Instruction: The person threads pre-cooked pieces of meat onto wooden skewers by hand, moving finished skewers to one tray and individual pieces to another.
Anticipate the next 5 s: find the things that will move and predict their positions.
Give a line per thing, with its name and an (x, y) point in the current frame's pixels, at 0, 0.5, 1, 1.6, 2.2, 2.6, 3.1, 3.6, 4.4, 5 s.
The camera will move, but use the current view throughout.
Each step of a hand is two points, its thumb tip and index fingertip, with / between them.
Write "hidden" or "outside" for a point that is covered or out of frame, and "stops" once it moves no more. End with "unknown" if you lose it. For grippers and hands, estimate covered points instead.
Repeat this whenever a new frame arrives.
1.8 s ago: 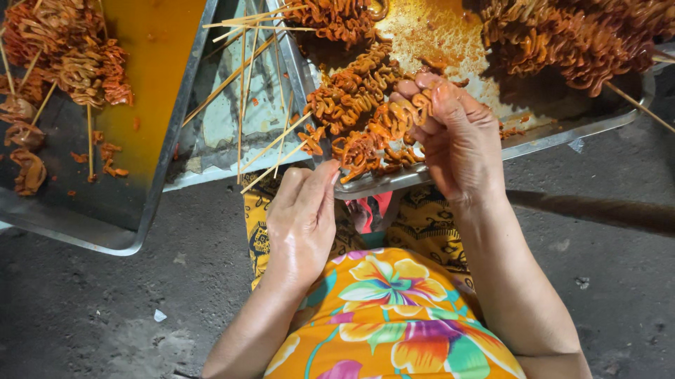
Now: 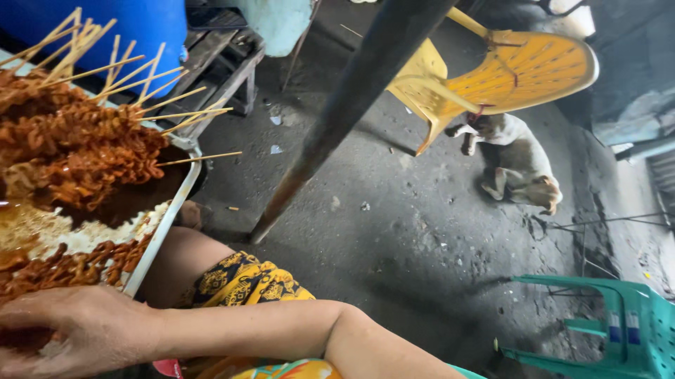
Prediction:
right hand: (9, 367)/(14, 336) (32, 329)/(40, 317) (5, 374)/(4, 353) (39, 335)/(20, 326) outside (63, 376)/outside (27, 364)/(36, 361) outside/(26, 378) outside (2, 342)/outside

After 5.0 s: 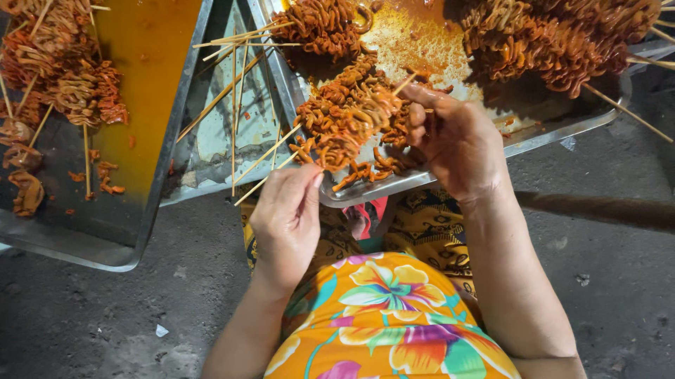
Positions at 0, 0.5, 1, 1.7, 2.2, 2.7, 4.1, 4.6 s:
wooden skewer threaded with orange meat: (359, 124) (364, 136) (362, 140) (358, 138) (352, 140) (364, 138) (359, 148) (357, 149)
small curled strip of orange meat: hidden (428, 114) (413, 92) (414, 95) (407, 98) (392, 108) (422, 104) (419, 106)
left hand: (318, 177)/(314, 167) (317, 189)/(315, 178) (316, 192)/(314, 183) (314, 188)/(310, 181) (305, 192)/(306, 177) (320, 190)/(319, 179) (313, 195)/(310, 185) (313, 195)/(311, 186)
right hand: (442, 94)/(406, 86) (457, 82)/(415, 79) (426, 95)/(418, 82) (430, 96)/(424, 81) (429, 102)/(421, 88) (414, 107)/(404, 99) (429, 100)/(421, 87) (434, 98)/(424, 87)

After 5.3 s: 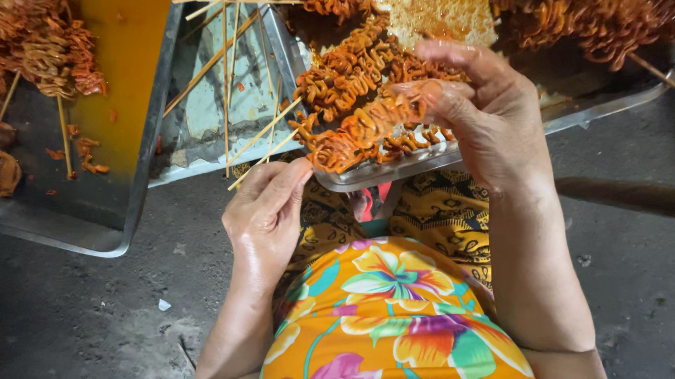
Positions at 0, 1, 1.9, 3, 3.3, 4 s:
wooden skewer threaded with orange meat: (365, 126) (343, 115) (346, 118) (365, 136) (363, 134) (354, 135)
small curled strip of orange meat: (416, 103) (381, 86) (385, 91) hidden hidden hidden
reddish-orange loop of meat: hidden hidden hidden (444, 77) (438, 81) (424, 84)
left hand: (306, 173)/(305, 159) (290, 171)/(283, 163) (292, 172)/(286, 162) (302, 187)/(299, 176) (303, 181)/(297, 172) (294, 190)/(291, 179)
right hand: (432, 90)/(430, 51) (375, 145)/(377, 137) (440, 98)/(438, 84) (454, 78)/(455, 60) (450, 78)/(452, 65) (439, 81)/(445, 66)

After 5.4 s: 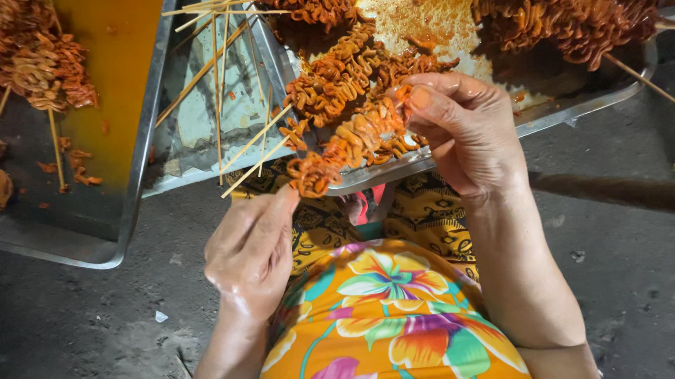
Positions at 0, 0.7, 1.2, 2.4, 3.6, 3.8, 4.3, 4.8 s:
wooden skewer threaded with orange meat: (350, 142) (343, 116) (344, 123) (352, 131) (326, 124) (322, 120) (325, 123) (347, 141)
reddish-orange loop of meat: (399, 101) (382, 74) hidden hidden hidden hidden hidden hidden
short strip of orange meat: hidden hidden (417, 72) (403, 90) (365, 83) (361, 82) (365, 86) hidden
thin strip of orange meat: hidden hidden hidden hidden hidden hidden (392, 127) (419, 96)
left hand: (292, 199)/(288, 189) (291, 184)/(283, 174) (296, 186)/(290, 177) (295, 193)/(295, 179) (274, 187)/(265, 179) (267, 190)/(258, 183) (271, 188)/(260, 181) (289, 198)/(280, 187)
right hand: (425, 100)/(421, 85) (410, 114)/(387, 108) (434, 87)/(433, 69) (429, 85)/(432, 75) (448, 125)/(455, 92) (418, 146)/(419, 131) (400, 134)/(400, 123) (437, 99)/(431, 85)

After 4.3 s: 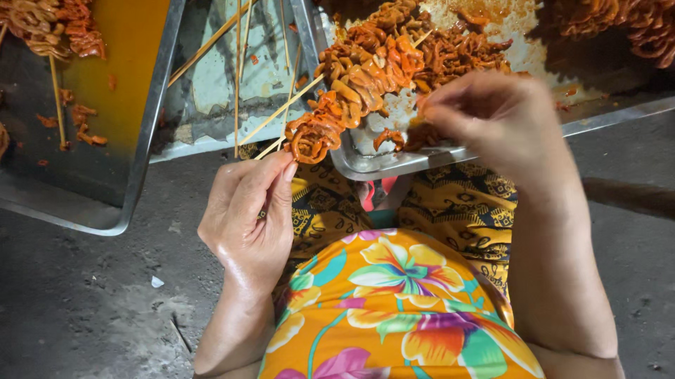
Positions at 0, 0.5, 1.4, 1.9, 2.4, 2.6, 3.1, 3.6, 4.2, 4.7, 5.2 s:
wooden skewer threaded with orange meat: (355, 95) (376, 117) (370, 115) (379, 122) (377, 122) (377, 120) (354, 106) (357, 109) (353, 109) (339, 105) (343, 107)
thin strip of orange meat: (424, 105) (459, 72) (446, 78) (452, 75) (448, 72) (467, 51) hidden hidden hidden hidden hidden
left hand: (291, 164)/(280, 156) (308, 176)/(301, 164) (302, 174)/(296, 164) (314, 178)/(307, 166) (310, 178)/(303, 169) (310, 178)/(303, 169) (291, 168)/(285, 160) (295, 170)/(290, 162) (294, 170)/(288, 162) (280, 171)/(271, 163) (283, 170)/(275, 162)
right hand: (432, 114)/(433, 102) (480, 77)/(475, 60) (463, 85)/(466, 65) (480, 80)/(472, 62) (476, 85)/(470, 64) (491, 78)/(481, 58) (457, 125)/(452, 101) (434, 114)/(439, 98) (437, 107)/(443, 95) (479, 100)/(486, 84) (527, 60)/(526, 40)

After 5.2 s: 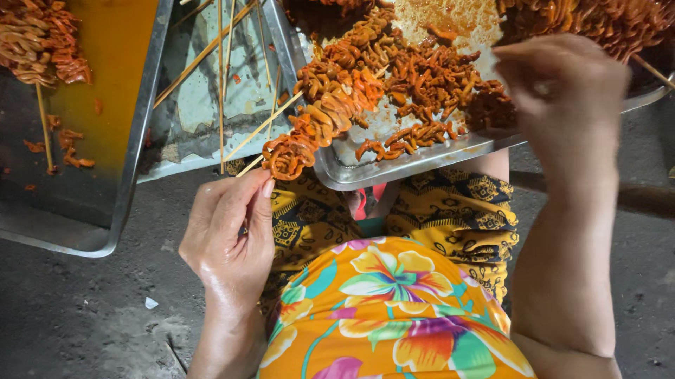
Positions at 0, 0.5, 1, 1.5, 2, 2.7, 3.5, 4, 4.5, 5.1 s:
wooden skewer threaded with orange meat: (324, 118) (320, 117) (325, 120) (324, 119) (347, 128) (367, 135) (365, 136) (362, 132) (361, 134) (366, 138)
curved piece of light orange meat: hidden hidden hidden (476, 97) (452, 93) (439, 87) (436, 90) (433, 84) (429, 93) (420, 92)
left hand: (268, 180)/(259, 173) (265, 182)/(255, 175) (267, 179)/(260, 172) (268, 177)/(260, 169) (284, 184)/(277, 174) (300, 191)/(293, 179) (295, 191)/(291, 177) (294, 190)/(288, 178) (290, 187)/(283, 178) (293, 197)/(294, 185)
right hand: (496, 70)/(493, 51) (384, 150)/(374, 131) (505, 96)/(505, 79) (488, 104)/(499, 90) (482, 96)/(470, 78) (461, 89)/(457, 71) (455, 95)/(454, 78) (462, 90)/(448, 74) (457, 91)/(452, 81) (445, 100)/(438, 94)

